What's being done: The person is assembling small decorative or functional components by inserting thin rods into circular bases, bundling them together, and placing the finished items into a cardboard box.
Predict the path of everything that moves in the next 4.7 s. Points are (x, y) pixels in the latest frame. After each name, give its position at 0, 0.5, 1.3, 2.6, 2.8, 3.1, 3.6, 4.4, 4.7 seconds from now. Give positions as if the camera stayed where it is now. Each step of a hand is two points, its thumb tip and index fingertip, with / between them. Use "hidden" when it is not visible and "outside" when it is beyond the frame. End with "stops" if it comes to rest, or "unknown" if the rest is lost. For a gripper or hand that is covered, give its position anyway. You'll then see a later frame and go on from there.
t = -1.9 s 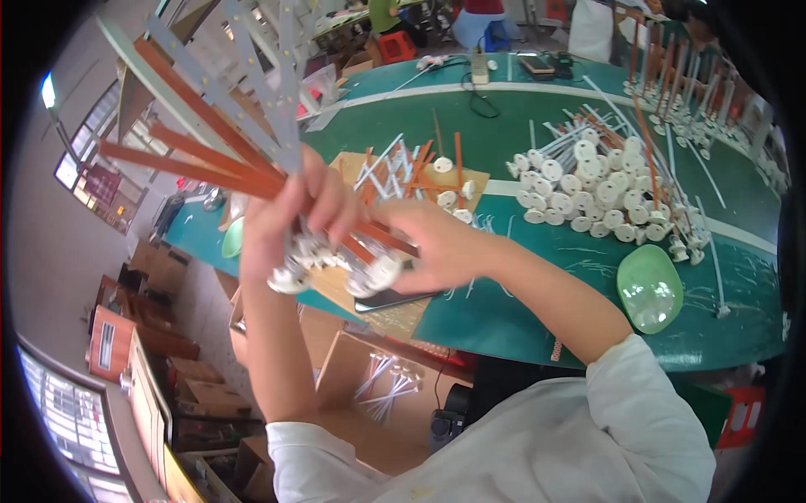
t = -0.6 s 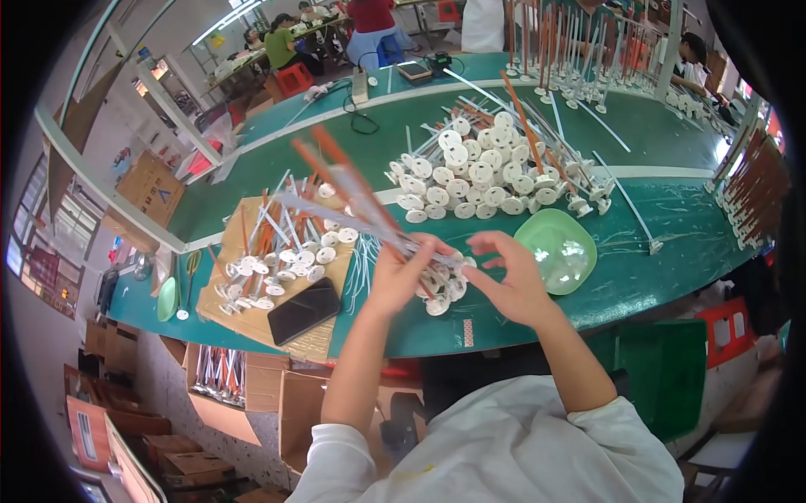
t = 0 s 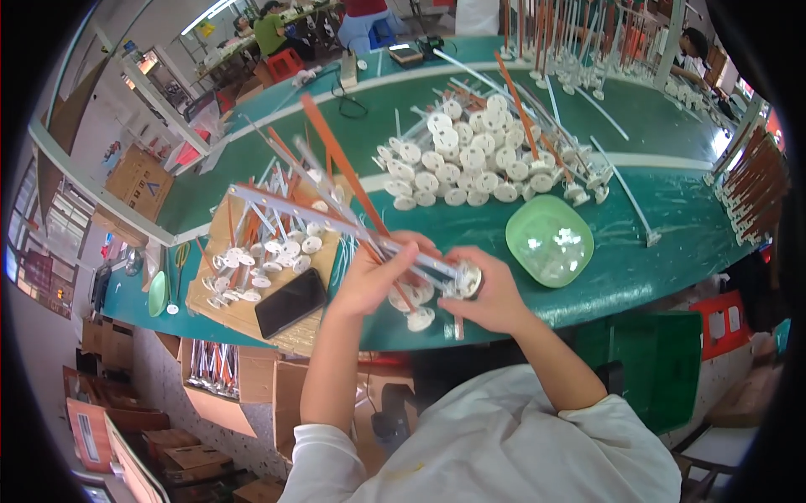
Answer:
bundle of orange and white LED strips with round bases: (371, 239) (385, 240) (381, 232) (490, 221) (487, 220) (484, 216) (479, 220) (441, 189) (459, 188)
small bunch of LED strips with round bases: hidden hidden hidden (261, 220) (258, 218) (249, 206) (239, 182) (326, 192) (446, 205)
left hand: (412, 244)/(425, 245) (421, 244)/(420, 241) (421, 248)/(422, 247) (277, 206)/(258, 221) (288, 219)/(273, 232) (267, 209)/(260, 217) (249, 188)/(248, 195) (353, 195)/(359, 203) (460, 267)/(458, 214)
right hand: (447, 303)/(448, 258) (452, 305)/(449, 257) (427, 293)/(428, 237) (453, 240)/(459, 242) (453, 239)/(460, 242) (452, 237)/(460, 237) (448, 244)/(454, 241) (386, 249)/(406, 195) (436, 209)/(438, 191)

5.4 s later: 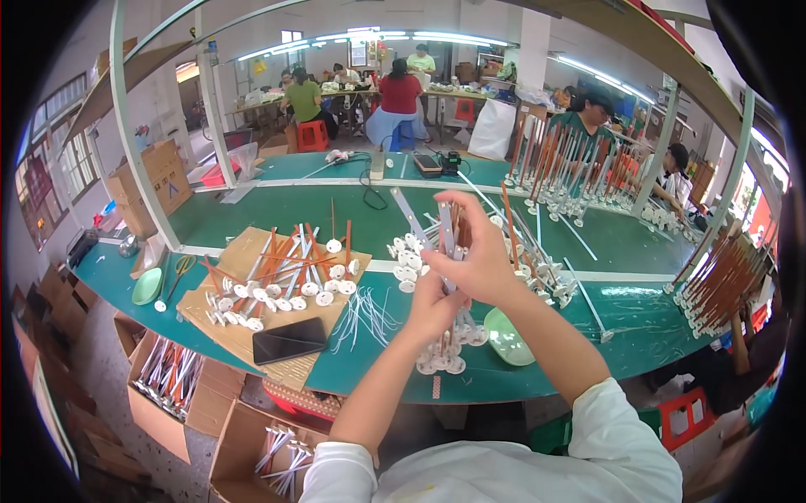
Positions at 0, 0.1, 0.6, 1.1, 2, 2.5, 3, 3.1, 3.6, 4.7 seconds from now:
bundle of orange and white LED strips with round bases: (447, 283) (446, 292) (447, 325) (459, 341) (484, 355) (482, 300) (494, 304) (488, 313) (498, 291) (300, 333)
left hand: (469, 286)/(467, 281) (470, 287)/(467, 284) (479, 278)/(470, 272) (494, 269)/(491, 262) (510, 260)/(497, 233) (524, 285)/(512, 308) (489, 360)/(477, 299) (485, 367)/(488, 331) (487, 339)/(482, 325) (303, 340)/(332, 351)
right hand: (431, 257)/(441, 200) (427, 268)/(437, 202) (429, 271)/(431, 226) (442, 280)/(483, 259) (419, 299)/(417, 247) (429, 334)/(434, 305) (463, 298)/(473, 313) (463, 295)/(481, 302) (485, 276)/(487, 282) (402, 292)/(393, 290)

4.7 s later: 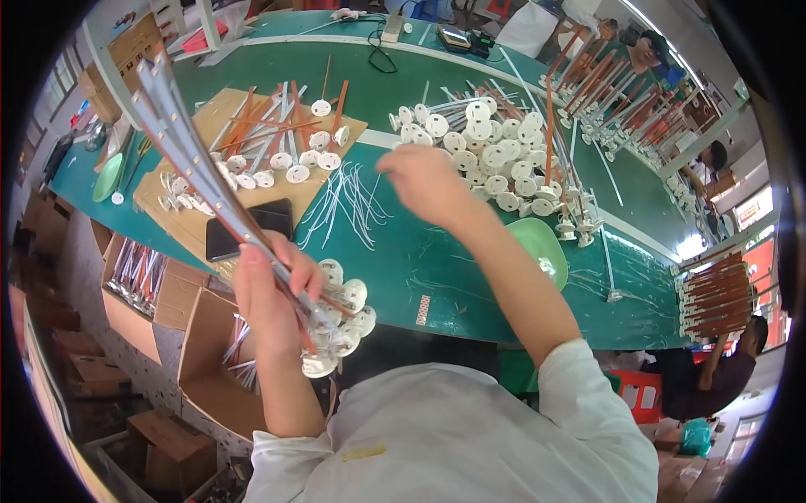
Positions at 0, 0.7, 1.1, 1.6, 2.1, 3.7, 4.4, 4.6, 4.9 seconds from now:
bundle of orange and white LED strips with round bases: (246, 233) (276, 240) (481, 243) (478, 234) (477, 248) (369, 240) (365, 215) (397, 243) (439, 281)
white twist tie: hidden (413, 197) (436, 266) (440, 278) (461, 287) (443, 328) (445, 312) (436, 325) (422, 342)
left hand: (249, 246)/(291, 259) (293, 268)/(320, 229) (466, 280)/(488, 263) (459, 285)/(480, 267) (464, 291)/(471, 261) (371, 283)/(366, 260) (368, 253)/(358, 224) (390, 267)/(383, 238) (425, 334)/(434, 323)
right hand: (400, 177)/(389, 171) (459, 209)/(453, 203) (493, 288)/(492, 279) (517, 314)/(497, 286) (488, 324)/(478, 302) (449, 331)/(434, 349) (441, 326)/(437, 347) (467, 336)/(484, 323) (434, 357)/(440, 346)

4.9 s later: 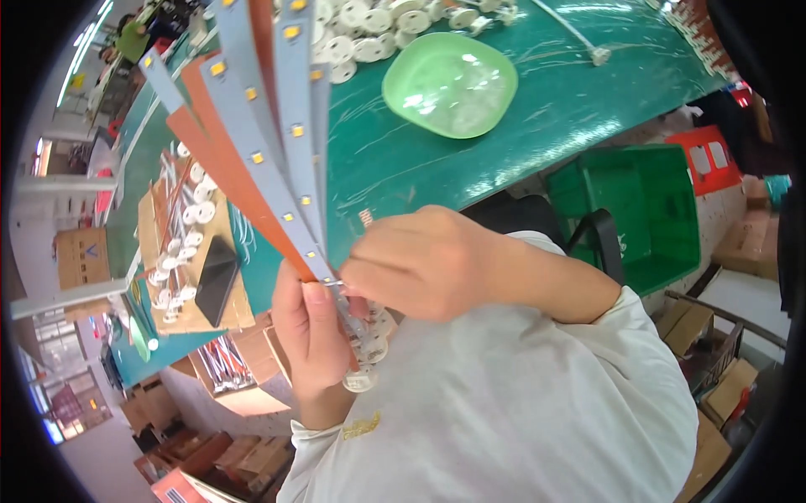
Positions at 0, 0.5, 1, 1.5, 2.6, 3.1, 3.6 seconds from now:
bundle of orange and white LED strips with round bases: (290, 214) (286, 267) (233, 369) (309, 385) (358, 319) (385, 326) (372, 318)
white twist tie: (332, 283) (298, 301) (250, 377) (310, 385) hidden hidden (372, 321)
left hand: (310, 282)/(335, 252) (288, 302)/(303, 296) (238, 392)/(227, 355) (305, 375)/(307, 372) (351, 316)/(354, 311) (377, 322)/(378, 319) (363, 312)/(372, 305)
right hand: (365, 286)/(357, 272) (324, 300)/(305, 296) (257, 359)/(249, 338) (263, 313)/(235, 325) (270, 326)/(235, 310) stops

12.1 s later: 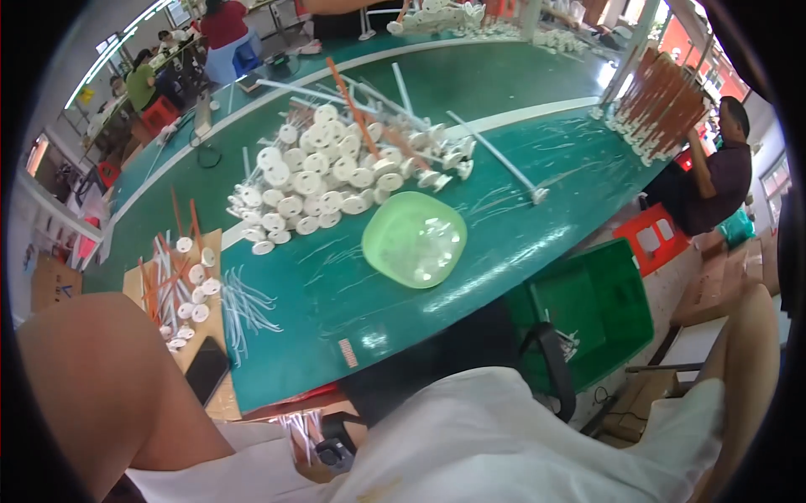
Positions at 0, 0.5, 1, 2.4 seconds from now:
single white LED strip with round base: (497, 153) (497, 153) (507, 173) (491, 74)

